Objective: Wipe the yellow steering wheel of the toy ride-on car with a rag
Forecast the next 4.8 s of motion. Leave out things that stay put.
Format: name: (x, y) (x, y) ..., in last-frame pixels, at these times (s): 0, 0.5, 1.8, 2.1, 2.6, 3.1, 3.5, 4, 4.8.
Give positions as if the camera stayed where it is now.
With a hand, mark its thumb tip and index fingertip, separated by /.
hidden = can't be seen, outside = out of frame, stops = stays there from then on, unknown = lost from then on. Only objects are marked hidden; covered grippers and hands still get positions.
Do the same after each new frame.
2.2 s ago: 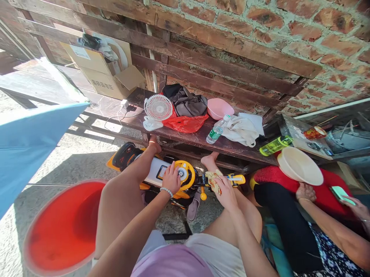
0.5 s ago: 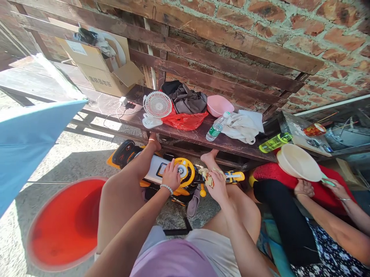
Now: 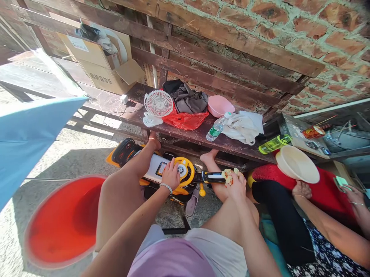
yellow patterned rag: (231, 177) (216, 179) (210, 179) (223, 176) (198, 175) (220, 176) (204, 174) (237, 175) (209, 171)
right hand: (228, 182)/(229, 174) (217, 184)/(212, 177) (212, 183)/(207, 176) (221, 180)/(218, 173) (199, 179)/(196, 173) (218, 175)/(221, 172) (203, 178)/(202, 172) (236, 179)/(237, 173) (210, 174)/(209, 168)

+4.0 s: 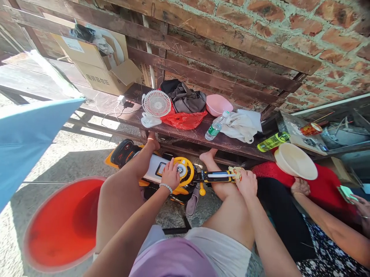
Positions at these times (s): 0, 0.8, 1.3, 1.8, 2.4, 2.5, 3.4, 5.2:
yellow patterned rag: (236, 174) (209, 170) (221, 175) (229, 171) (235, 173) (239, 179) (224, 184) (171, 165)
right hand: (236, 178)/(236, 172) (210, 173)/(208, 167) (215, 173)/(216, 174) (229, 173)/(228, 170) (232, 174)/(234, 169) (233, 179)/(238, 174) (222, 186)/(226, 177) (177, 169)/(171, 163)

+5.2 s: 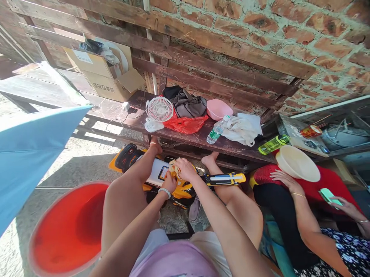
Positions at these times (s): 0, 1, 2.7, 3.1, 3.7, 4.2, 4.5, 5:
yellow patterned rag: (175, 168) (183, 160) (180, 174) (170, 178) (182, 195) (189, 163) (190, 165) (184, 181)
left hand: (174, 176)/(174, 171) (177, 175)/(175, 177) (173, 177)/(175, 181) unknown
right hand: (180, 172)/(174, 166) (182, 170)/(180, 162) (180, 182)/(179, 171) (168, 185)/(166, 184) (183, 200)/(179, 194) (189, 167)/(191, 159) (189, 168)/(193, 161) (182, 188)/(181, 182)

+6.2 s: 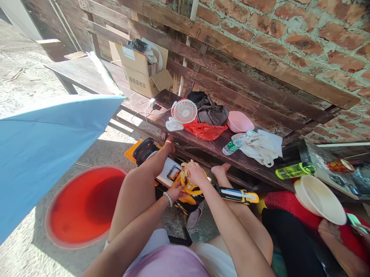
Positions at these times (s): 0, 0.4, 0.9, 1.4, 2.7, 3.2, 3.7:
yellow patterned rag: (185, 174) (199, 182) (191, 181) (186, 174) (202, 175) (192, 191) (178, 181)
left hand: (188, 185)/(186, 182) (189, 184)/(187, 183) (188, 185)/(187, 183) (188, 185)/(186, 182) (187, 181)/(186, 182) (186, 183)/(185, 182) (176, 178)/(183, 178)
right hand: (189, 176)/(185, 169) (198, 186)/(202, 181) (193, 186)/(192, 177) (188, 182)/(185, 179) (199, 184)/(202, 179) (188, 200)/(191, 193) (178, 182)/(176, 179)

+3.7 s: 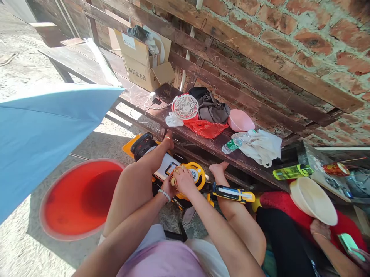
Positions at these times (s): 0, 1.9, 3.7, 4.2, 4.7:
yellow patterned rag: (176, 177) (181, 183) (184, 180) (191, 179) (176, 168)
right hand: (176, 179)/(174, 175) (182, 192)/(177, 190) (185, 189)/(179, 184) (191, 186)/(187, 177) (177, 170)/(178, 166)

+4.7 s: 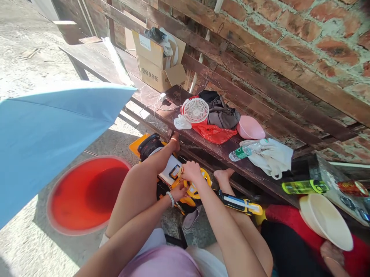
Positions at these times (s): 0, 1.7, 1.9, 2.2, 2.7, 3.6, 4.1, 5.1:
yellow patterned rag: (182, 172) (182, 172) (186, 179) (192, 194) (197, 186) (206, 177) (197, 193) (191, 184)
right hand: (183, 174)/(184, 170) (182, 179)/(180, 176) (177, 192)/(175, 188) (183, 207)/(180, 205) (198, 192)/(196, 184) (204, 181)/(208, 173) (191, 203)/(195, 192) (190, 194)/(187, 185)

